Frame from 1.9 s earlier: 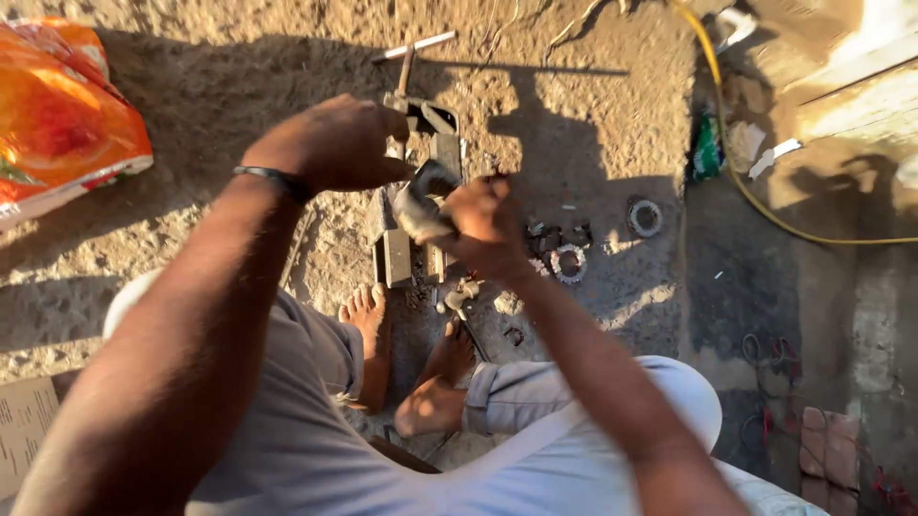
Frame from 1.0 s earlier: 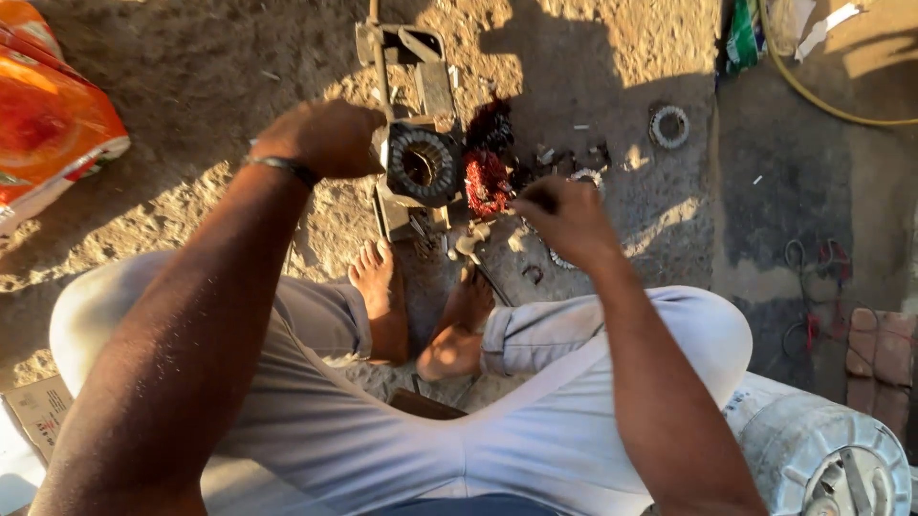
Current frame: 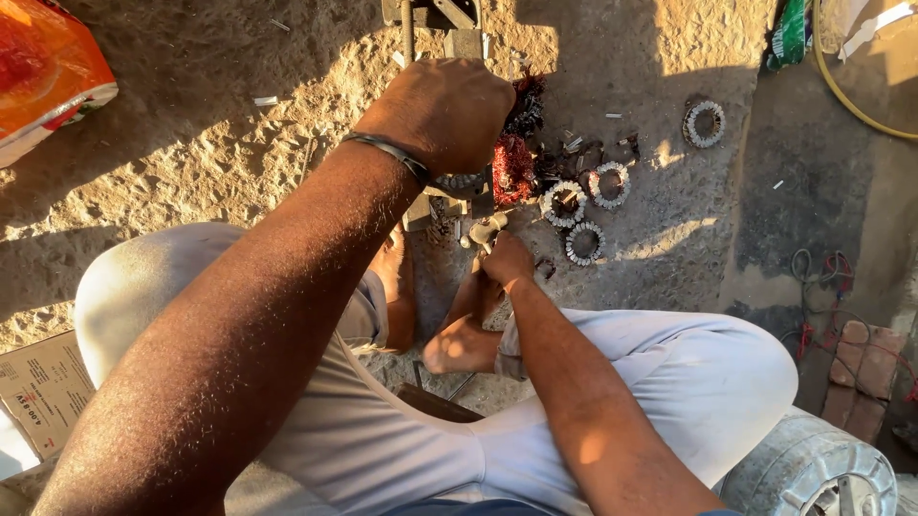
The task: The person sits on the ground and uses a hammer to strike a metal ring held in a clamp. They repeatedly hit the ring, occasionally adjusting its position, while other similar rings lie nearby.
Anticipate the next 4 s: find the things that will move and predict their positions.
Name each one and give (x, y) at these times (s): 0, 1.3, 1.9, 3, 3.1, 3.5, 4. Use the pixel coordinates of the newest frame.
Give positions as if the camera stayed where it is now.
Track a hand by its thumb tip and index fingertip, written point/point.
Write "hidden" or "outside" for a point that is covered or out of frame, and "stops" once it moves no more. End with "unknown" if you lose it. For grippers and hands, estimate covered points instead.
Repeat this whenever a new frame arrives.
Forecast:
ball-peen hammer: (491, 247) (586, 174) (576, 135) (591, 141) (538, 160) (614, 147) (597, 157)
left hand: (470, 119)/(476, 127) (435, 229)/(440, 93) (435, 223)/(441, 95) (428, 221)/(433, 99) (426, 220)/(433, 91) (427, 223)/(431, 103) (423, 214)/(443, 99)
right hand: (476, 253)/(499, 240) (573, 224)/(553, 246) (557, 186)/(543, 205) (565, 184)/(549, 204) (522, 188)/(516, 205) (579, 191)/(564, 216) (564, 198)/(545, 226)

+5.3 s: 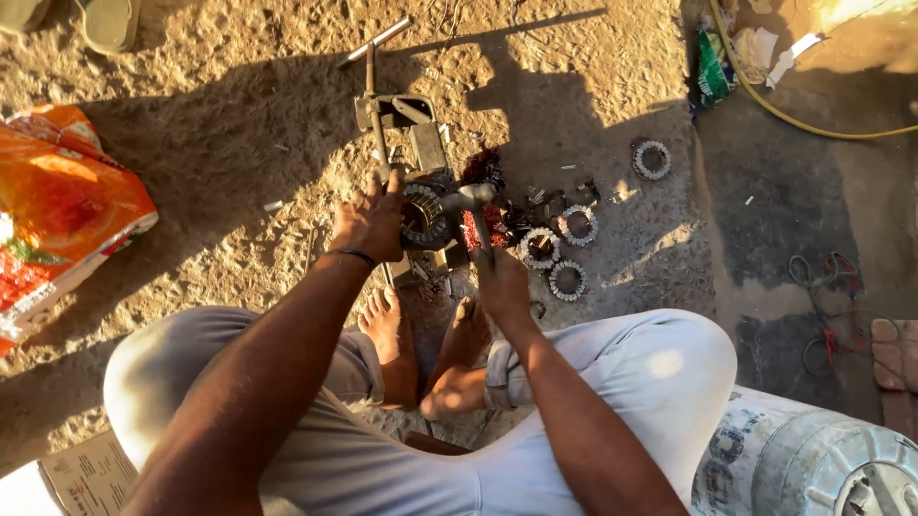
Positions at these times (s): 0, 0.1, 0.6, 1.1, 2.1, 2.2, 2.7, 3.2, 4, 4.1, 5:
ball-peen hammer: (479, 229) (495, 218) (489, 221) (481, 230) (492, 209) (508, 199) (506, 196) (517, 186) (472, 208) (485, 189) (461, 200)
right hand: (477, 244)/(482, 263) (492, 238)/(493, 257) (487, 246)/(490, 262) (483, 237)/(472, 267) (491, 227)/(487, 255) (499, 227)/(490, 245) (493, 221)/(486, 235) (508, 210)/(494, 227) (469, 223)/(468, 252) (486, 208)/(479, 232) (463, 212)/(463, 242)

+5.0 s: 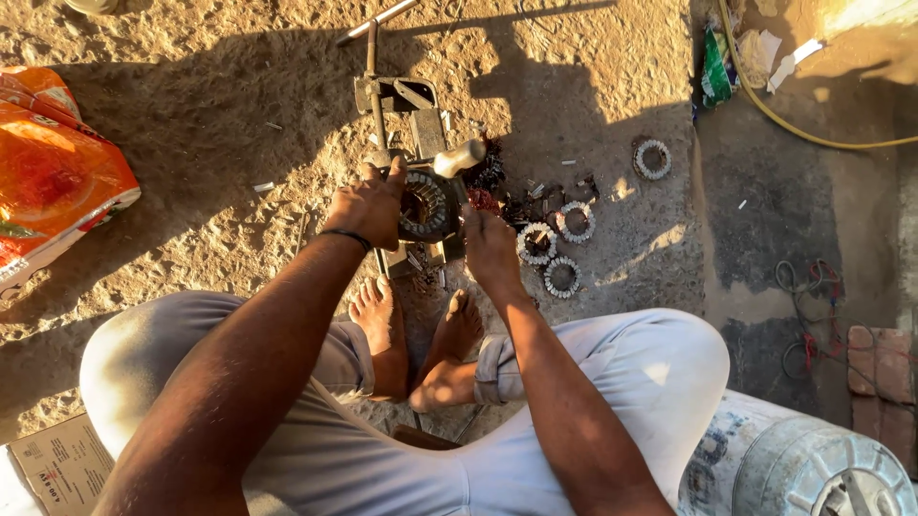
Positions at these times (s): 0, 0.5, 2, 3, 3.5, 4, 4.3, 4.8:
ball-peen hammer: (463, 192) (464, 189) (456, 181) (449, 182) (464, 209) (462, 211) (521, 183) (532, 186)
left hand: (386, 233)/(407, 146) (394, 250)/(397, 153) (397, 245)/(392, 139) (404, 242)/(390, 139) (399, 245)/(385, 142) (396, 249)/(384, 147) (392, 245)/(378, 145) (387, 245)/(375, 150)
right hand: (466, 205)/(463, 235) (466, 205)/(465, 239) (460, 198)/(457, 227) (451, 197)/(450, 228) (463, 219)/(465, 248) (457, 215)/(460, 242) (502, 212)/(496, 225) (512, 229)/(509, 245)

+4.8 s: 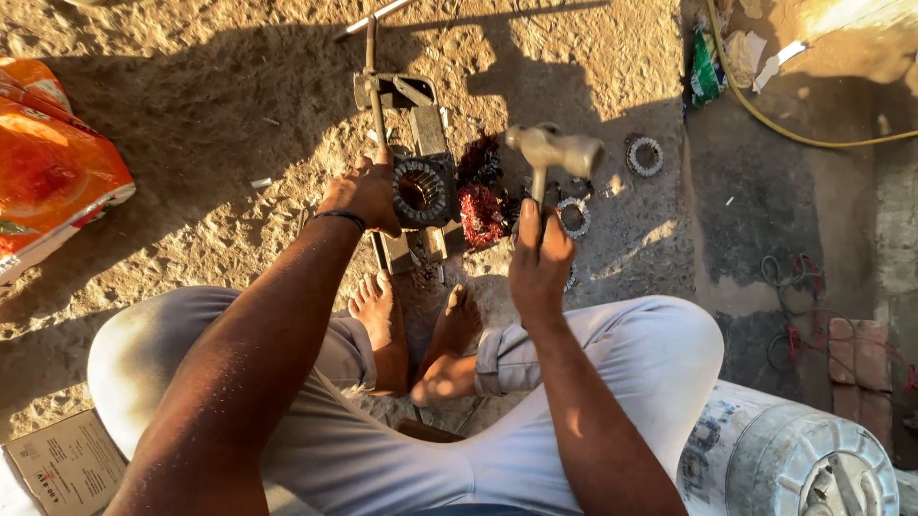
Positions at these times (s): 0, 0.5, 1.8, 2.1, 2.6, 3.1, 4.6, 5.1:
ball-peen hammer: (539, 183) (542, 194) (463, 236) (548, 213) (604, 229) (697, 379) hidden hidden
left hand: (396, 241)/(383, 147) (400, 240)/(397, 156) (401, 240)/(414, 173) (368, 229)/(359, 143) (327, 236)/(317, 191) (319, 263)/(313, 215) (491, 242)/(505, 222) (539, 240)/(533, 232)
right hand: (521, 225)/(516, 240) (523, 227)/(512, 248) (452, 249)/(454, 255) (537, 231)/(535, 254) (622, 222)/(605, 244) (694, 345)/(696, 368) (454, 343)/(461, 353) (475, 347)/(481, 356)

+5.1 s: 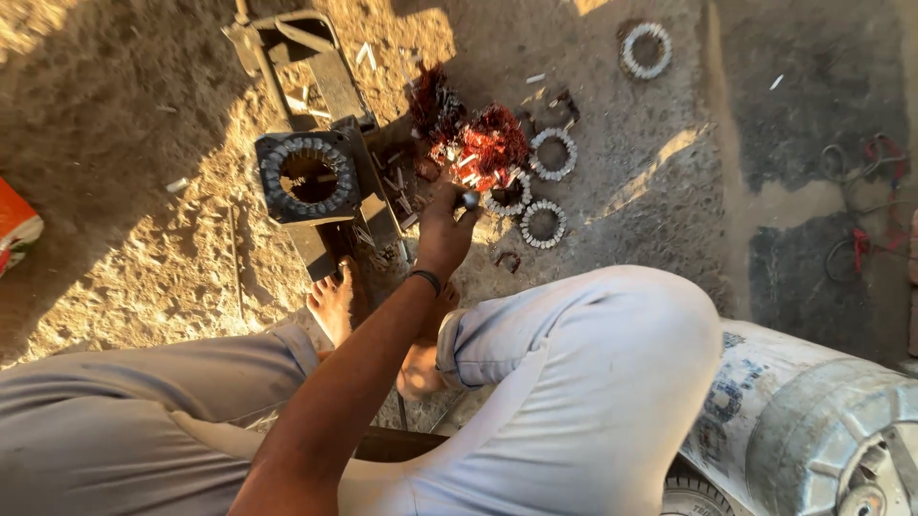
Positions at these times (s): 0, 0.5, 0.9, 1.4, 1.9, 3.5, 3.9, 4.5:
ball-peen hammer: hidden hidden hidden (793, 269) (527, 172) (470, 109) (374, 129) (473, 144)
steel chisel: (466, 202) (401, 122) (163, 254) (293, 120) (288, 103) (307, 96) (303, 104) (262, 88)
left hand: (481, 204)/(473, 195) (422, 160)/(438, 131) (243, 299)/(228, 259) (312, 144)/(295, 130) (307, 127)/(293, 126) (307, 125)/(306, 110) (311, 121)/(305, 115) (281, 115)/(271, 101)
right hand: (438, 333)/(449, 340) (509, 399)/(517, 403) (680, 425)/(670, 425) (703, 293)/(660, 287) (499, 241)/(493, 239) (476, 161)/(463, 199) (391, 178)/(406, 174) (465, 179)/(470, 209)

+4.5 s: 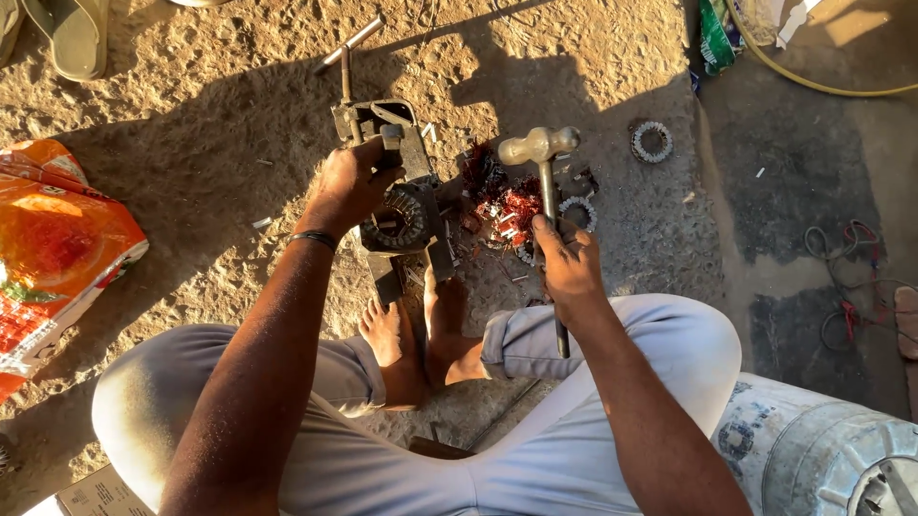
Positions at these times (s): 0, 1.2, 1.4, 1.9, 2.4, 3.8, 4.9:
ball-peen hammer: (548, 198) (536, 209) (549, 201) (532, 203) (528, 207) (530, 197) (548, 199)
steel chisel: (389, 151) (411, 166) (402, 167) (378, 151) (386, 155) (421, 153) (434, 173)
left hand: (400, 170)/(391, 160) (410, 178)/(403, 175) (412, 179)/(410, 173) (390, 170)/(382, 167) (387, 175)/(389, 163) (425, 171)/(419, 140) (429, 183)/(435, 178)
right hand: (540, 223)/(541, 246) (526, 240)/(523, 258) (535, 231)/(536, 247) (522, 237)/(526, 254) (519, 237)/(522, 258) (521, 227)/(526, 250) (536, 229)/(540, 255)

